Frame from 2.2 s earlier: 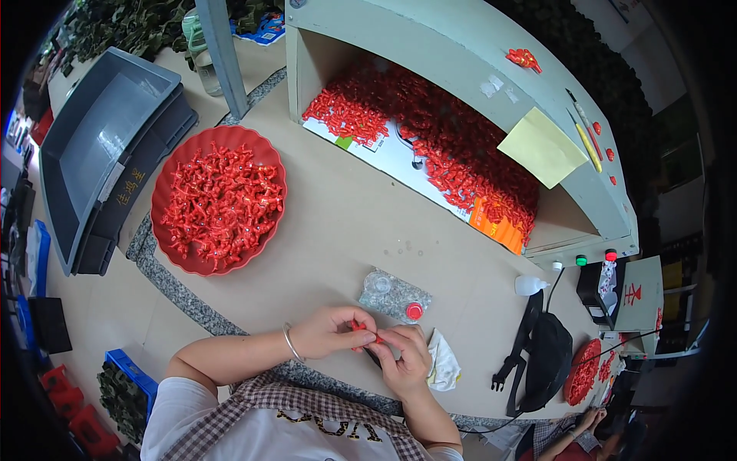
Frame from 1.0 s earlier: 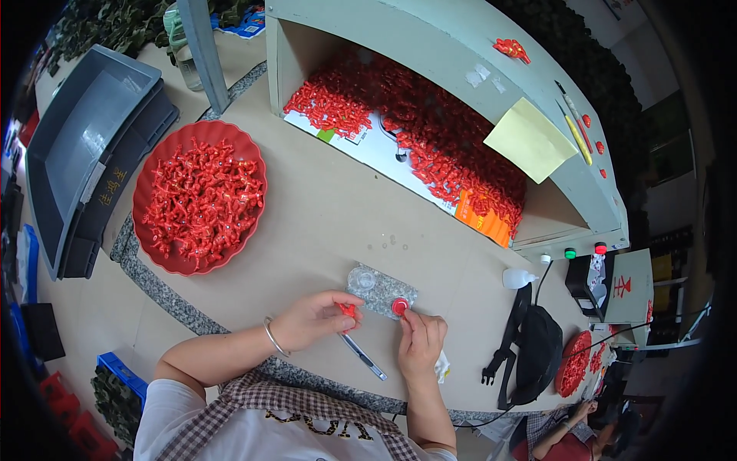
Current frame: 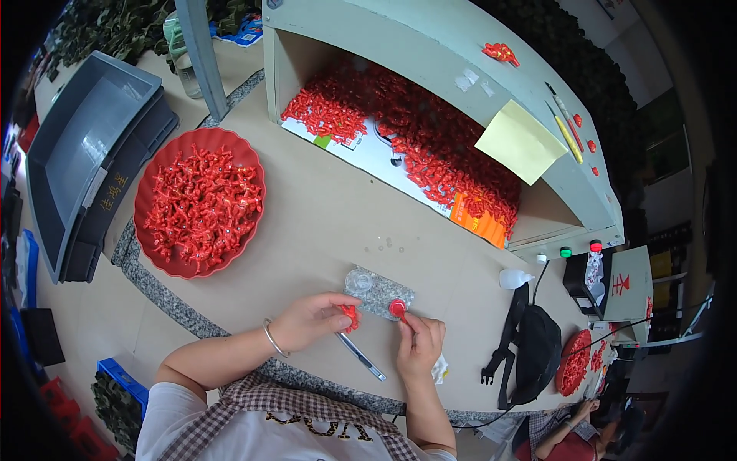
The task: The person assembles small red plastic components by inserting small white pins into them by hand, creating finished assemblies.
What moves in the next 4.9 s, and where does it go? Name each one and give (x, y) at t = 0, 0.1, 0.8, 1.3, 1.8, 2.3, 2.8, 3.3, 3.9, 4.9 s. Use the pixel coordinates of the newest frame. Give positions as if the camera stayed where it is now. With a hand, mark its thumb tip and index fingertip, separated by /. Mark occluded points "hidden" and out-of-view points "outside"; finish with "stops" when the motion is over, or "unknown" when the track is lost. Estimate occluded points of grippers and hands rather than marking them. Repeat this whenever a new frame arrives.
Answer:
red plastic figure body: (350, 316) (350, 315) (350, 315) (347, 317) (347, 320) (349, 319) (346, 316) (345, 317) (342, 315) (294, 261)
small red plastic limb: (402, 317) (410, 319) (362, 326) (359, 325) (358, 326) (362, 326) (357, 321) (355, 323) (352, 319) (307, 266)
left hand: (347, 321)/(358, 302) (346, 320)/(357, 302) (345, 322)/(355, 307) (343, 323)/(350, 311) (344, 326)/(352, 312) (346, 325)/(352, 313) (348, 324)/(353, 311) (344, 325)/(351, 311) (344, 321)/(349, 310) (296, 276)/(292, 245)
right hand: (404, 322)/(407, 317) (407, 324)/(412, 317) (357, 328)/(367, 323) (351, 327)/(358, 321) (354, 329)/(361, 324) (356, 329)/(363, 326) (357, 324)/(363, 322) (353, 326)/(359, 322) (354, 323)/(358, 320) (438, 307)/(436, 304)

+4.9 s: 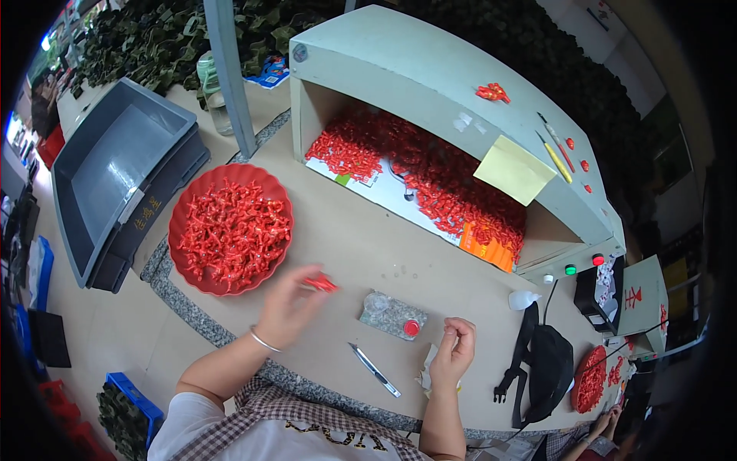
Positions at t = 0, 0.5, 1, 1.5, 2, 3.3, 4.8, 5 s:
red plastic figure body: hidden hidden hidden (398, 335) (370, 337) (373, 353) (370, 337) (370, 337)
small red plastic limb: hidden hidden hidden hidden hidden (387, 348) (417, 337) (416, 338)
left hand: (321, 296)/(318, 269) (398, 245)/(405, 224) (421, 212)/(422, 204) (393, 344)/(401, 332) (365, 328)/(376, 330) (375, 346)/(383, 346) (372, 336)/(384, 328) (372, 335)/(383, 327)
right hand: (450, 327)/(448, 324) (451, 327)/(452, 321) (454, 328)/(459, 320) (403, 349)/(416, 335) (477, 286)/(479, 282) (386, 353)/(392, 339) (415, 341)/(422, 334) (417, 341)/(421, 333)

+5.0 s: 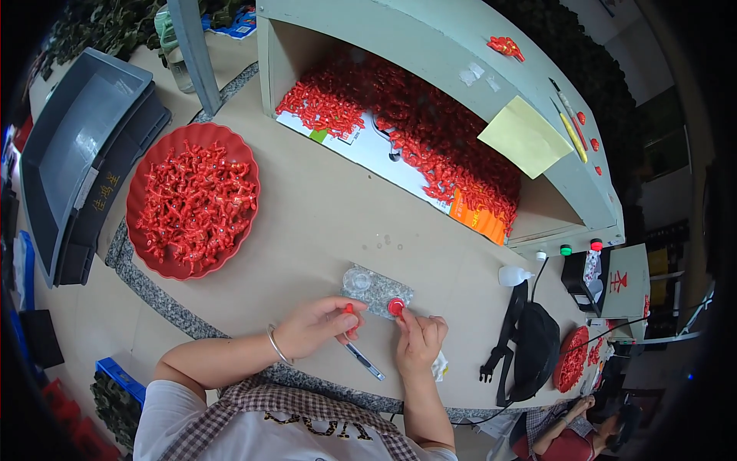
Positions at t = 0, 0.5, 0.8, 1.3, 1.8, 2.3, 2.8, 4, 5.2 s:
small red plastic limb: (400, 316) (400, 316) (406, 314) (399, 326) (372, 329) (368, 332) hidden (367, 325) (363, 318)
left hand: (352, 318)/(364, 307) (351, 317)/(365, 301) (353, 319)/(367, 300) (355, 322)/(366, 307) (353, 326)/(363, 311) (353, 329)/(361, 318) (352, 325)/(361, 312) (351, 326)/(359, 313) (344, 303)/(365, 293)
right hand: (400, 318)/(405, 311) (402, 320)/(408, 313) (407, 321)/(412, 315) (394, 331)/(400, 322) (364, 331)/(375, 324) (357, 333)/(367, 325) (360, 329)/(367, 322) (358, 329)/(365, 320) (359, 331)/(355, 326)

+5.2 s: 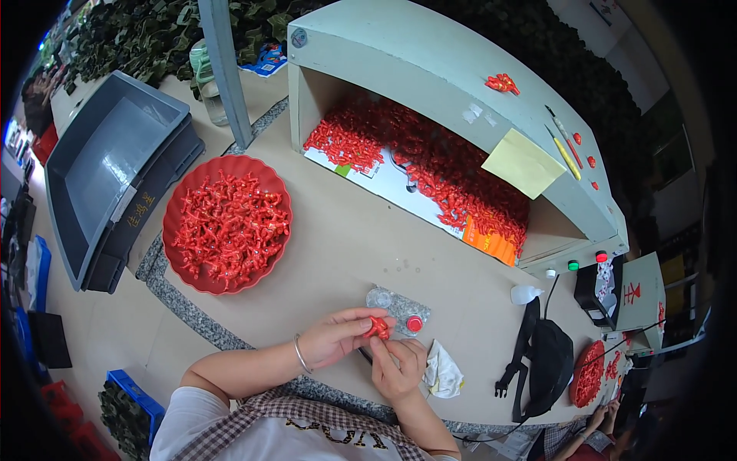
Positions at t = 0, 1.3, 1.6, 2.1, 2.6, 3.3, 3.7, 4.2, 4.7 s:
red plastic figure body: (377, 327) (364, 318) (370, 328) (366, 328) (365, 322) (369, 325) (371, 329) (371, 328) (377, 334)
small red plastic limb: hidden (416, 231) (396, 329) (386, 340) (401, 336) (423, 329) stops
left hand: (366, 320)/(385, 312) (364, 319)/(375, 302) (372, 330)/(382, 318) (376, 336)/(382, 323) (375, 331)/(383, 315) (375, 331)/(381, 324) (377, 336)/(384, 327) stops
right hand: (379, 346)/(376, 340) (410, 233)/(415, 232) (403, 333)/(404, 327) (384, 346)/(388, 331) (403, 338)/(400, 332) (428, 329)/(430, 327) stops

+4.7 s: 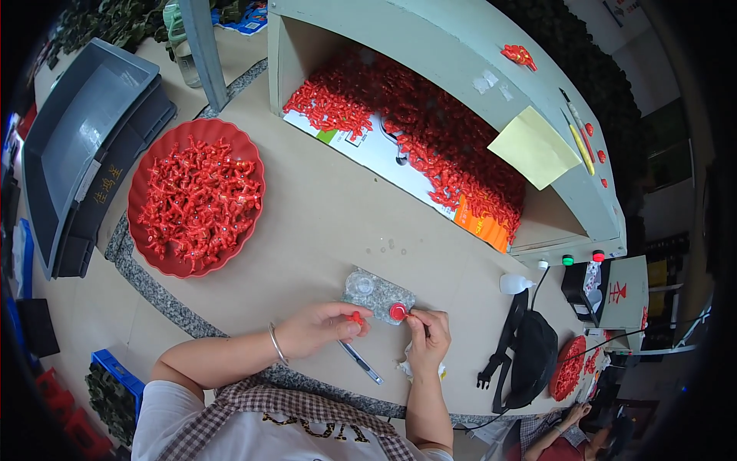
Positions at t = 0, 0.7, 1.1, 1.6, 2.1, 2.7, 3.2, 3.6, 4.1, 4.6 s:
small red plastic limb: (405, 315) (403, 332) (374, 332) (369, 327) (372, 328) (370, 325) (367, 328) (371, 327) (369, 328) (368, 323)
right hand: (411, 315)/(414, 314) (400, 336)/(404, 329) (368, 337)/(376, 329) (364, 330)/(370, 323) (366, 328)/(373, 323) (367, 326)/(374, 323) (362, 328)/(371, 326) (367, 328)/(375, 325) (367, 330)/(373, 326) (372, 323)/(373, 326)

